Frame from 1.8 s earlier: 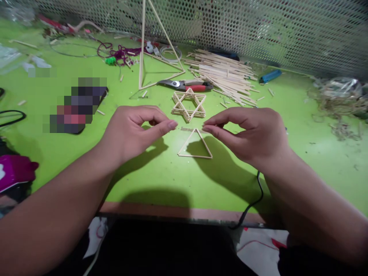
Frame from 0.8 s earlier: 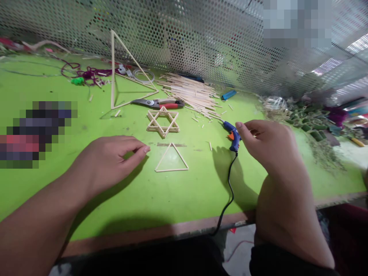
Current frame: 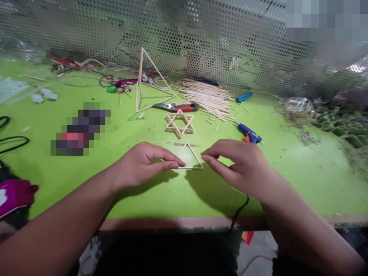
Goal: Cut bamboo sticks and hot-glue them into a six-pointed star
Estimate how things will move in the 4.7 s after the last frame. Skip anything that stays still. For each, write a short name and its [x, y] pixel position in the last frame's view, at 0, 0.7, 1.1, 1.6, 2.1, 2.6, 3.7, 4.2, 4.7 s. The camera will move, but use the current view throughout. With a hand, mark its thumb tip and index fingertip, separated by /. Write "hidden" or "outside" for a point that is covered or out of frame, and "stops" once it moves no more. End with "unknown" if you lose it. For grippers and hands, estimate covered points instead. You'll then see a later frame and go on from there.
left hand: [180, 165]/[184, 166] [181, 165]/[184, 170] [183, 163]/[189, 162] [176, 151]/[176, 159] [128, 111]/[121, 136] [132, 119]/[116, 143] [103, 117]/[105, 96] [100, 116]/[117, 96] [104, 113]/[117, 98]
right hand: [207, 157]/[206, 162] [178, 165]/[175, 164] [186, 159]/[181, 162] [213, 132]/[214, 137] [237, 119]/[236, 135] [212, 139]/[216, 149] [226, 125]/[229, 147] [231, 123]/[233, 121] [251, 118]/[247, 108]

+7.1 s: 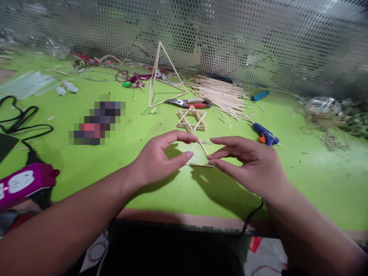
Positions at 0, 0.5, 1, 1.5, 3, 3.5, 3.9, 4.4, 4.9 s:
left hand: [194, 155]/[198, 141] [203, 168]/[204, 161] [194, 158]/[195, 162] [180, 141]/[180, 148] [177, 169]/[177, 161] [181, 167]/[178, 164] stops
right hand: [211, 159]/[209, 141] [206, 161]/[199, 142] [205, 167]/[191, 144] [218, 154]/[208, 146] [219, 168]/[216, 163] [217, 168]/[215, 165] [218, 168]/[216, 168] [218, 168]/[219, 172] [223, 169]/[219, 173]

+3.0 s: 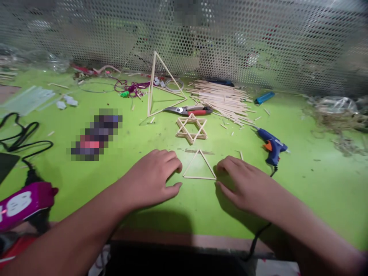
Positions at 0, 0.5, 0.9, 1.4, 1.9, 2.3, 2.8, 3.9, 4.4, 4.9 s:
small bamboo stick triangle: [200, 169] [200, 169] [200, 168] [200, 168] [200, 168] [200, 168] [200, 168] [217, 150] [209, 158] [205, 157]
left hand: [178, 182]/[177, 174] [182, 180]/[179, 176] [181, 178]/[179, 176] [182, 177]/[179, 176] [181, 177]/[179, 177] [181, 177]/[179, 176] [180, 175]/[180, 176] [182, 167]/[179, 155] [191, 163]/[186, 154] [189, 157]/[183, 156]
right hand: [222, 181]/[219, 175] [220, 180]/[218, 177] [221, 180]/[219, 180] [221, 179]/[223, 184] [226, 181]/[223, 186] [227, 181]/[223, 186] [228, 181]/[223, 187] [226, 169]/[226, 172] [215, 179]/[216, 185] [213, 176]/[211, 179]

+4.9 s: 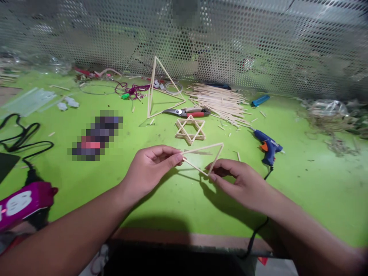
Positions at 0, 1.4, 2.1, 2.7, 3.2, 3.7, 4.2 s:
small bamboo stick triangle: [204, 156] [200, 157] [188, 143] [164, 120] [177, 136] [190, 167] [187, 165]
layered six-pointed bamboo star: [190, 129] [190, 129] [190, 129] [189, 131] [180, 170] [184, 173] [184, 173]
left hand: [188, 157]/[182, 155] [192, 163]/[187, 158] [177, 147]/[177, 144] [154, 125]/[151, 120] [166, 142]/[165, 136] [179, 173]/[185, 173] [179, 175]/[178, 176]
right hand: [211, 175]/[209, 178] [214, 164]/[211, 160] [258, 145]/[266, 157] [203, 141]/[196, 131] [205, 175]/[191, 166] [213, 161]/[205, 160] [207, 165]/[199, 163]

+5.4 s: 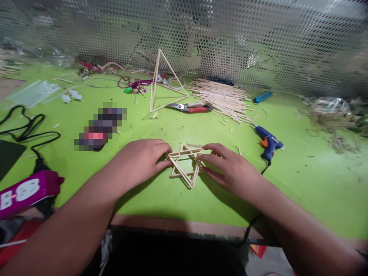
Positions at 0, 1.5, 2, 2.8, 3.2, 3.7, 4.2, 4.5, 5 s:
small bamboo stick triangle: [187, 164] [187, 164] [187, 162] [190, 158] [190, 158] [188, 156] stops
left hand: [170, 161]/[167, 157] [170, 160]/[169, 156] [172, 160]/[168, 157] [163, 162]/[164, 160] [174, 171]/[169, 166] [171, 167]/[167, 163] [172, 164]/[167, 163] stops
right hand: [204, 167]/[198, 161] [203, 181]/[191, 178] [196, 177]/[185, 172] [213, 164]/[208, 156] [206, 167]/[210, 169] [205, 165]/[205, 163] [204, 165]/[204, 166] stops

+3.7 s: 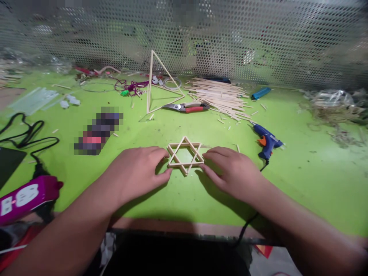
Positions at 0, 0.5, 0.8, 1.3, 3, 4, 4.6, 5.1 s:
blue hot glue gun: [267, 138] [267, 138] [267, 138] [267, 138] hidden [255, 129] [243, 135] [256, 138]
left hand: [168, 167]/[165, 164] [170, 164]/[165, 164] [169, 164]/[164, 166] [169, 164]/[164, 166] [168, 148]/[167, 156] [175, 153]/[178, 147] [176, 151]/[177, 143] [175, 162]/[181, 160]

